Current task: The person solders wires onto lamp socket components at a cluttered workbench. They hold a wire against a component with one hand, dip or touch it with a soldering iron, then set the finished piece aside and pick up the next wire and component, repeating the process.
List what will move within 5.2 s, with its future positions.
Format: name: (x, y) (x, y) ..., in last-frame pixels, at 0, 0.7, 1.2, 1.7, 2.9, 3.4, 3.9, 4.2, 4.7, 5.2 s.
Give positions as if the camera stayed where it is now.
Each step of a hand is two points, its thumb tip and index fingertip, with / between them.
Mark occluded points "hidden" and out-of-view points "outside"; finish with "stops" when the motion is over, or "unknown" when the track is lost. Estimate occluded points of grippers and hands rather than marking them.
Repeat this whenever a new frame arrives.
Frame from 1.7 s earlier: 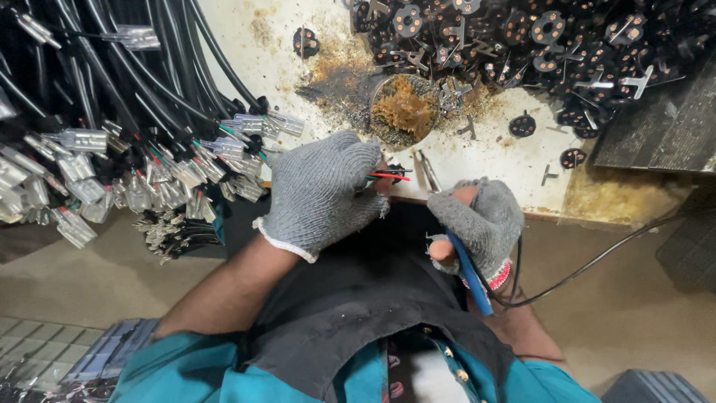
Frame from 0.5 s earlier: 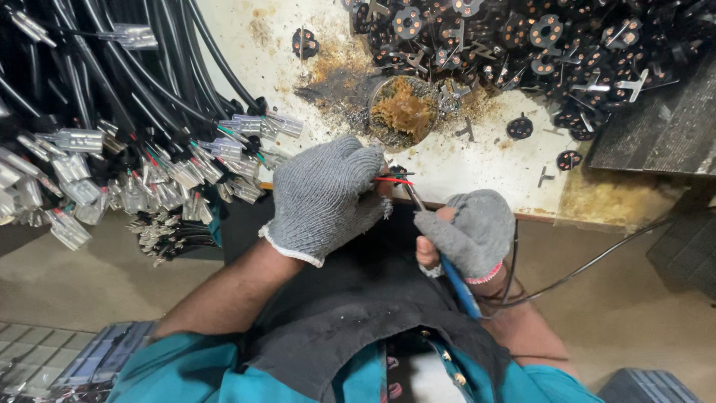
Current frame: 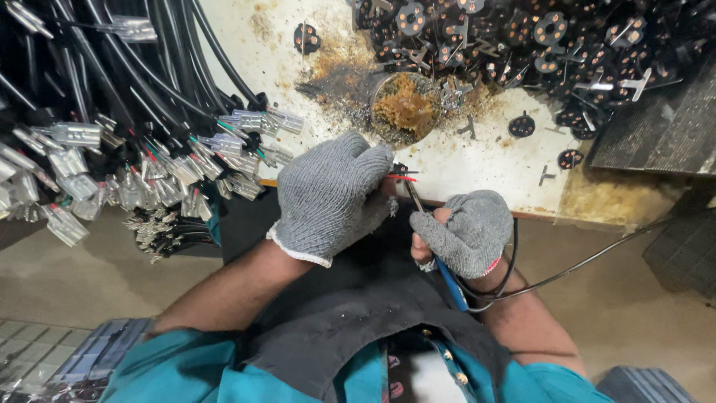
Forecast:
blue-handled soldering iron: (435, 251) (454, 248) (456, 248) (459, 247) (483, 204) (483, 202) (495, 234) (505, 213) (512, 197) (514, 206)
right hand: (411, 226)/(424, 243) (426, 220)/(439, 223) (426, 223)/(431, 210) (430, 225)/(437, 209) (448, 180)/(481, 157) (428, 178)/(467, 162) (458, 209)/(461, 184) (466, 193)/(471, 176) (471, 180)/(467, 164) (475, 187)/(473, 171)

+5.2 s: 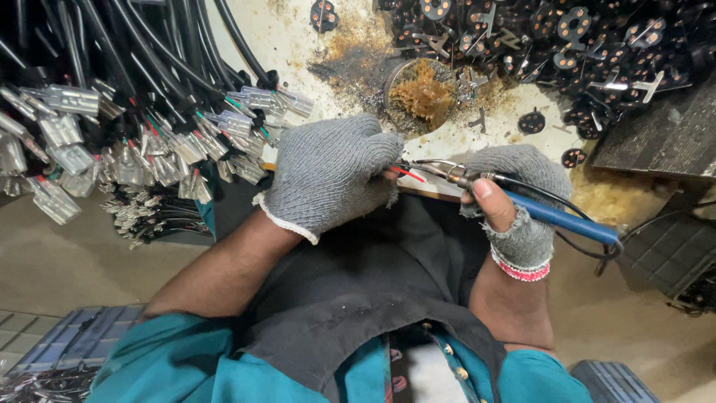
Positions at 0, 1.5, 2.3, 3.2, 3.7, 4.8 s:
blue-handled soldering iron: (517, 201) (488, 231) (513, 212) (504, 208) (490, 220) (451, 199)
black cable with red and green wires: (398, 169) (374, 216) (354, 109) (351, 108) (358, 207) (366, 171)
round black socket disc: (403, 166) (386, 157) (361, 53) (359, 48) (388, 156) (390, 161)
left hand: (392, 182)/(381, 163) (384, 235)/(381, 216) (380, 139)/(364, 126) (381, 121)/(360, 100) (367, 230)/(352, 213) (368, 188)/(365, 169)
right hand: (479, 181)/(477, 165) (411, 227)/(415, 219) (443, 183)/(456, 179) (438, 171)/(453, 169) (434, 170)/(445, 160) (389, 192)/(414, 154)

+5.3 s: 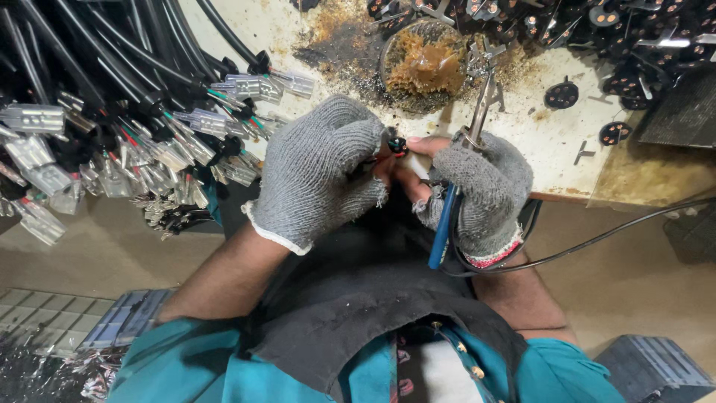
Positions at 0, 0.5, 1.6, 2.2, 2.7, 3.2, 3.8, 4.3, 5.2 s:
blue-handled soldering iron: (460, 174) (461, 176) (438, 230) (460, 238) (446, 234) (436, 228) (520, 220) (603, 159) (485, 167)
black cable with red and green wires: (375, 157) (389, 150) (390, 148) stops
round black socket disc: (562, 95) (562, 95) (562, 95) (562, 95) (562, 95) (562, 95) (562, 95) (542, 115) (433, 140)
left hand: (382, 175)/(376, 152) (389, 167)/(378, 152) (391, 159)/(384, 141) (391, 157)/(381, 144) (390, 163)/(384, 141) (390, 172)/(384, 137) (395, 153)/(383, 139) stops
right hand: (403, 166)/(417, 143) (397, 183)/(416, 146) (415, 206)/(429, 229) (432, 203)/(441, 203) (421, 215)/(424, 210) (412, 199)/(422, 223) (482, 210)/(504, 167) (535, 123)/(575, 129) (441, 146)/(452, 140)

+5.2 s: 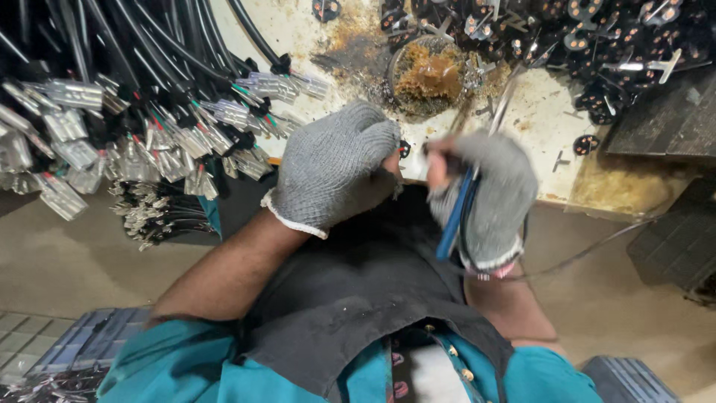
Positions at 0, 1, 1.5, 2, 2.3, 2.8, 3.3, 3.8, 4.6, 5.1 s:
blue-handled soldering iron: (475, 174) (463, 193) (468, 192) (522, 203) (474, 209) (449, 232) (445, 238) (447, 233) (474, 186) (460, 178)
black cable with red and green wires: (395, 152) (386, 158) (386, 203) hidden hidden hidden hidden hidden hidden hidden
round black socket disc: (403, 149) (405, 150) (461, 159) hidden hidden hidden hidden hidden hidden hidden
round black socket disc: (430, 148) (438, 139) (435, 136) (456, 175) (400, 189) (384, 170) (390, 168) (385, 158) (412, 162) (410, 149)
left hand: (393, 160)/(385, 148) (380, 169)/(381, 148) (352, 210)/(354, 188) (543, 81)/outside (370, 212)/(371, 198) (366, 185)/(373, 165) (368, 186)/(380, 153) (390, 172)/(388, 154) (390, 202)/(392, 175) (252, 7)/outside
right hand: (436, 154)/(447, 148) (433, 162)/(423, 168) (452, 162)/(442, 135) (475, 173)/(500, 156) (420, 199)/(414, 195) (414, 245)/(419, 233) (417, 226)/(434, 240) (421, 228)/(440, 240) (414, 169)/(449, 178) (406, 150)/(429, 149)

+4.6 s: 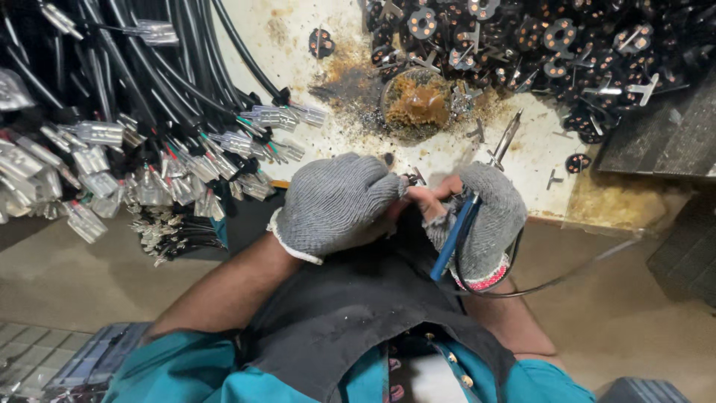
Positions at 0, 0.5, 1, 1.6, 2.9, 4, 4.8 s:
blue-handled soldering iron: (471, 204) (455, 197) (543, 256) (486, 229) (497, 226) (489, 232) (451, 254)
black cable with red and green wires: hidden (117, 26) (426, 247) (384, 228) (374, 209) (378, 197) (385, 197)
left hand: (390, 220)/(391, 194) (256, 47)/(236, 39) (334, 306)/(346, 286) (385, 244)/(388, 230) (392, 211)/(383, 192) (396, 191)/(382, 188) (395, 195)/(384, 183)
right hand: (413, 187)/(447, 196) (403, 171)/(424, 169) (468, 240)/(473, 230) (419, 234)/(422, 222) (439, 214)/(440, 203) (465, 255)/(457, 197) (419, 244)/(424, 226)

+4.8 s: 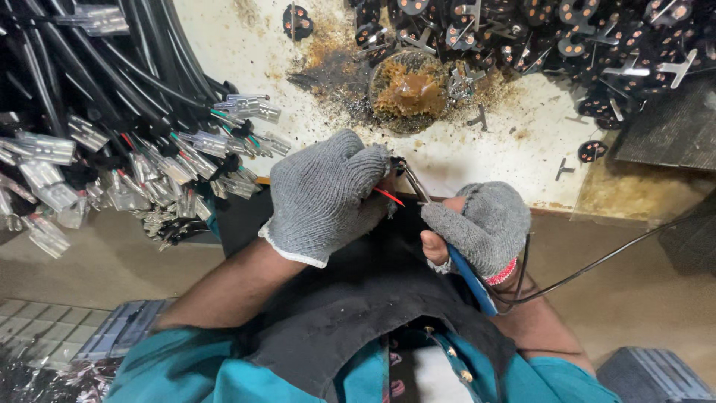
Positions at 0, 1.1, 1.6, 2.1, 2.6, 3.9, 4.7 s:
blue-handled soldering iron: (450, 246) (452, 244) (441, 245) (509, 231) (460, 189) (484, 207) (524, 196)
round black socket disc: (396, 166) (397, 163) (398, 164) (396, 164) (395, 168) (394, 148) (336, 23)
black cable with red and green wires: (378, 189) (384, 185) (384, 184) (384, 180) (378, 177) (378, 189) (323, 88)
left hand: (389, 186)/(376, 175) (394, 185)/(381, 166) (391, 183)/(379, 169) (394, 177)/(379, 168) (384, 190)/(386, 160) (381, 208)/(381, 193) (358, 100)/(336, 103)
right hand: (416, 235)/(422, 217) (422, 230)/(428, 212) (418, 226)/(427, 231) (468, 190)/(458, 191) (415, 163)/(409, 154) (407, 189)/(415, 191) (448, 153)/(460, 158)

